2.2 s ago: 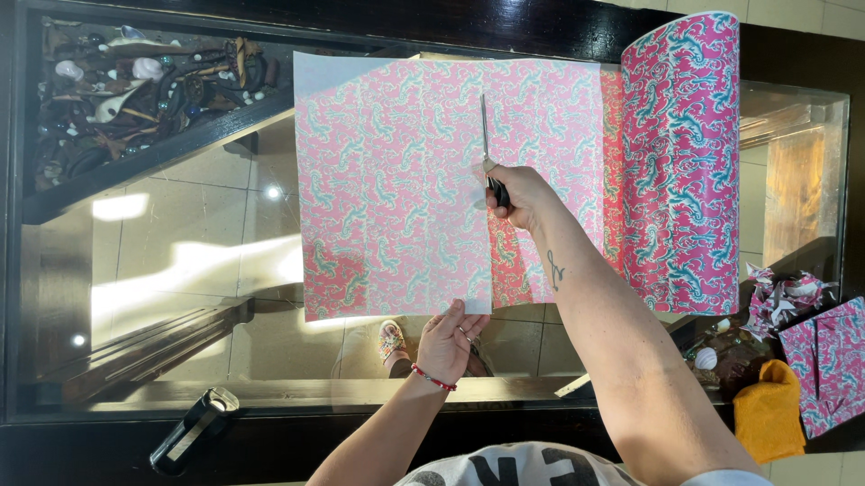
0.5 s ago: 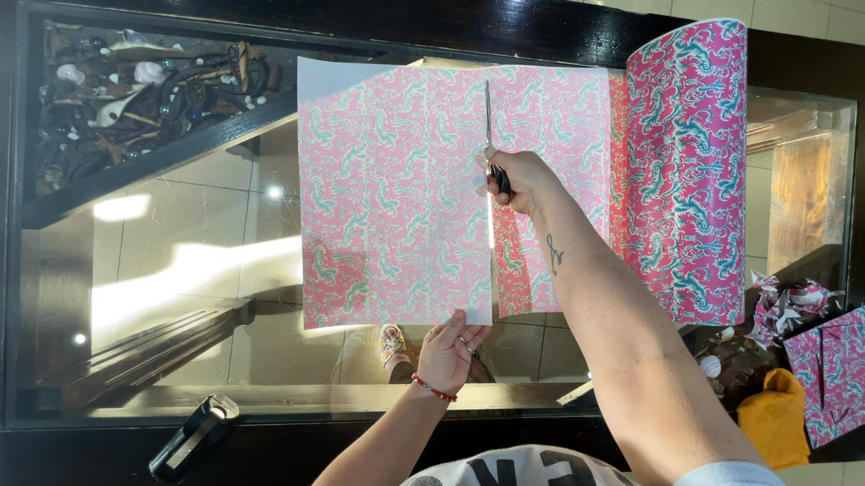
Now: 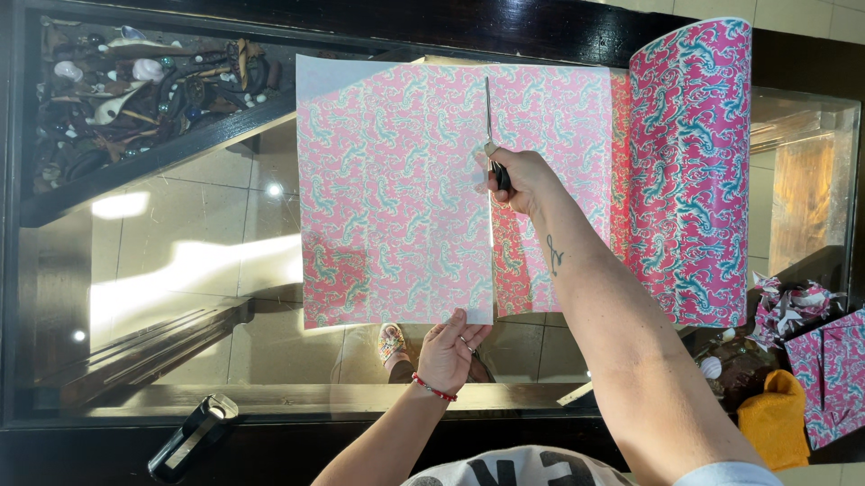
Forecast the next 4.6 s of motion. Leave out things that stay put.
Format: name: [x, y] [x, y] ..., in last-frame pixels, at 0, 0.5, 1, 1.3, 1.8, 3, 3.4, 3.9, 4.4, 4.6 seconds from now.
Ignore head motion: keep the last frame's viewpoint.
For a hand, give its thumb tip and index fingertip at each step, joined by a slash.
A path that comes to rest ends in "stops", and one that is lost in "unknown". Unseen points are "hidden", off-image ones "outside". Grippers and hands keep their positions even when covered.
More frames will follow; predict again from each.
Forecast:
black-handled scissors: [492, 149] [490, 144] [492, 134] [491, 134] [491, 132] [586, 258] [588, 263] [589, 270] [578, 268] [576, 256]
pink patterned wrapping paper sheet: [395, 193] [395, 196] [395, 196] [396, 197] [395, 195] [396, 241] [397, 237] [406, 250] [414, 285] [412, 309]
left hand: [462, 311]/[465, 318] [463, 315]/[469, 320] [465, 316]/[469, 321] [466, 316]/[471, 322] [465, 313]/[467, 324] [482, 415]/[487, 383] [454, 406]/[455, 365] [461, 413]/[462, 372] [460, 417]/[460, 382] [453, 425]/[457, 391]
right hand: [480, 148]/[495, 165] [479, 151]/[493, 162] [480, 141]/[495, 151] [478, 139]/[493, 151] [481, 137]/[492, 149] [579, 299]/[603, 274] [577, 310]/[602, 286] [576, 313]/[597, 289] [562, 333]/[584, 311] [537, 350]/[557, 334]

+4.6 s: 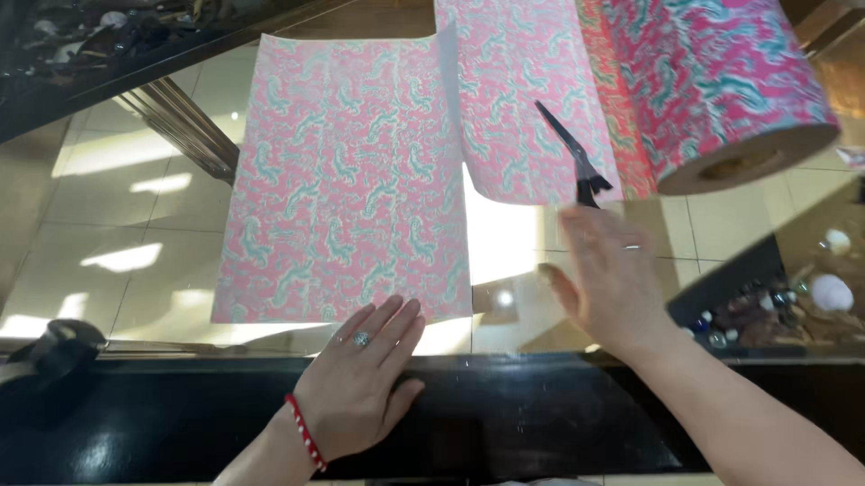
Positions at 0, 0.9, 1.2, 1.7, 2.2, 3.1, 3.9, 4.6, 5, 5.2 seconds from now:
pink patterned wrapping paper sheet: [349, 173] [363, 347] [379, 361] [406, 361] [388, 374] [403, 365] [420, 345] [423, 359] [421, 346] [424, 342]
left hand: [420, 384]/[424, 322] outside/[325, 430] outside/[315, 447] outside/[318, 452] outside/[312, 461] [285, 413]/[270, 360] [301, 391]/[262, 342] [336, 398]/[278, 331] [395, 314]/[376, 264] [399, 292]/[388, 246]
right hand: [543, 265]/[563, 213] [513, 405]/[481, 416] [518, 430]/[494, 423] [522, 426]/[507, 405] [532, 444]/[512, 408] [516, 364]/[516, 332] [527, 337]/[532, 320] [523, 358]/[543, 303] [520, 353]/[541, 302] [518, 351]/[541, 301]

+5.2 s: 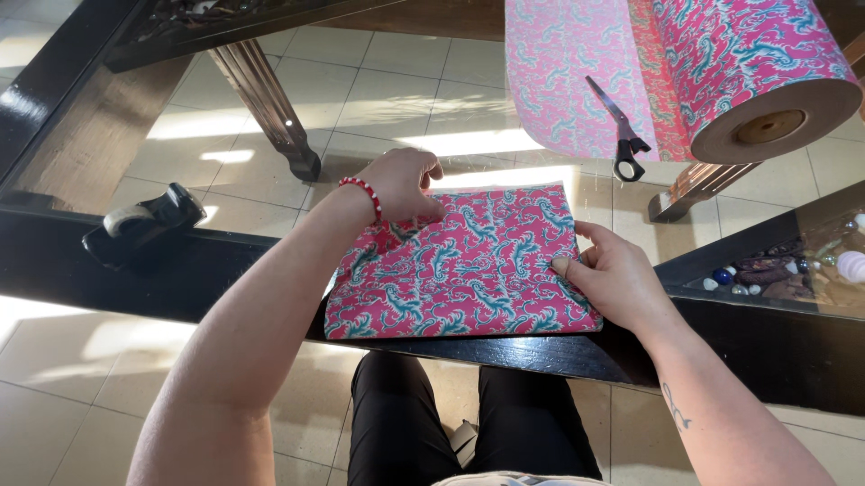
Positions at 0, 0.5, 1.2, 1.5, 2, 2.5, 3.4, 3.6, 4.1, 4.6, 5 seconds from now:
pink patterned wrapping paper sheet: [462, 263] [461, 266] [462, 261] [472, 265] [482, 282] [493, 292] [510, 276] [508, 275] [500, 274] [502, 279] [507, 273]
left hand: [443, 218]/[436, 182] [437, 217]/[435, 197] [447, 194]/[449, 191] [457, 197]/[463, 193] [472, 209]/[479, 206] [495, 222]/[496, 210] [499, 213]/[497, 194] [498, 204]/[498, 201] [493, 198]/[495, 196] [493, 196]/[498, 194] [496, 199]/[499, 186]
right hand: [548, 266]/[570, 231] [549, 265]/[570, 230] [563, 251]/[583, 218] [575, 243]/[592, 209] [590, 192]/[620, 154] [583, 201]/[597, 194] [615, 185]/[624, 188] [614, 186]/[623, 188] stops

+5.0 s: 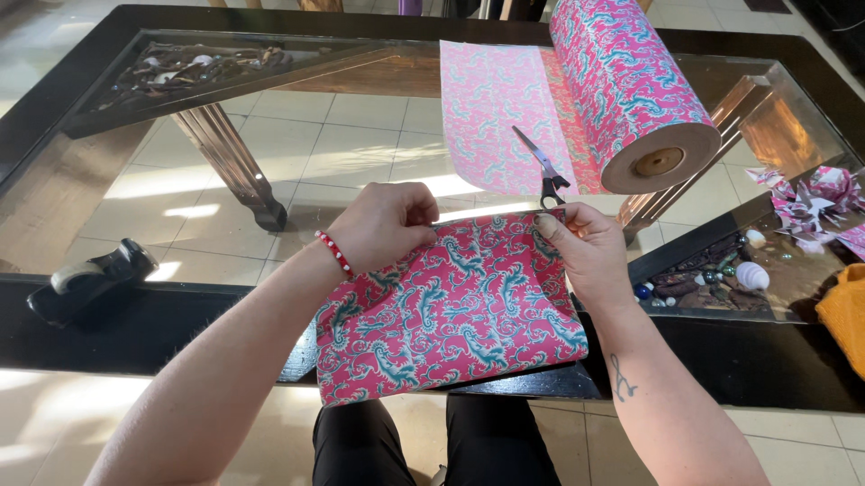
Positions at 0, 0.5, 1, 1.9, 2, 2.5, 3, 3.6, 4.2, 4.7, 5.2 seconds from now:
pink patterned wrapping paper sheet: [449, 304] [447, 306] [465, 309] [472, 312] [463, 314] [444, 305] [454, 304] [447, 299] stops
left hand: [432, 236]/[434, 225] [438, 233]/[447, 220] [428, 242]/[433, 228] [372, 246]/[379, 243] [381, 246]/[385, 238] [423, 237]/[421, 237] [454, 275]/[447, 259] [467, 296]/[454, 264] [472, 322]/[454, 262] [473, 334]/[453, 274] [486, 353]/[456, 289]
right hand: [536, 220]/[541, 216] [541, 211]/[555, 183] [494, 233]/[490, 231] [501, 239]/[496, 240] [492, 239]/[486, 240] [457, 236]/[456, 239] [457, 235]/[455, 243] [467, 286]/[462, 269] [471, 349]/[463, 267] [476, 363]/[462, 268] [471, 337]/[463, 267]

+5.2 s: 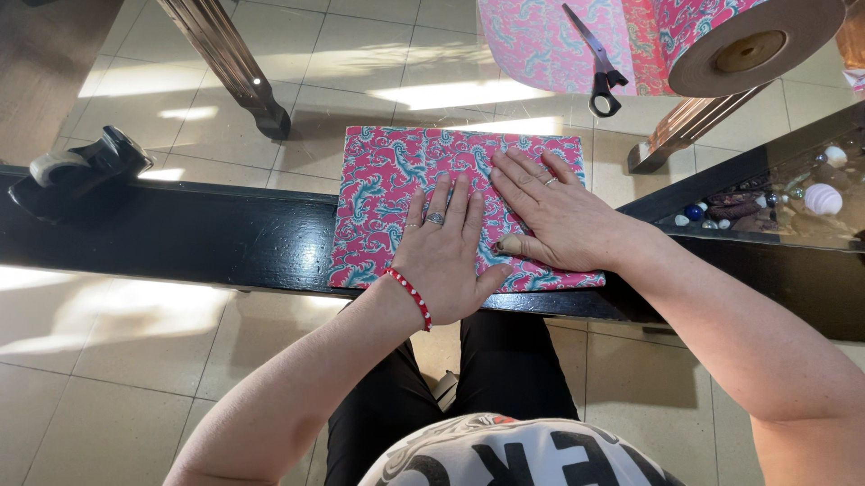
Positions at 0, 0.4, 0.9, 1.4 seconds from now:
left hand: [510, 265]/[480, 197] [523, 287]/[477, 195] [527, 300]/[475, 192] [528, 298]/[476, 195]
right hand: [494, 248]/[489, 172] [493, 264]/[489, 174] [477, 289]/[473, 178] [554, 315]/[520, 204]

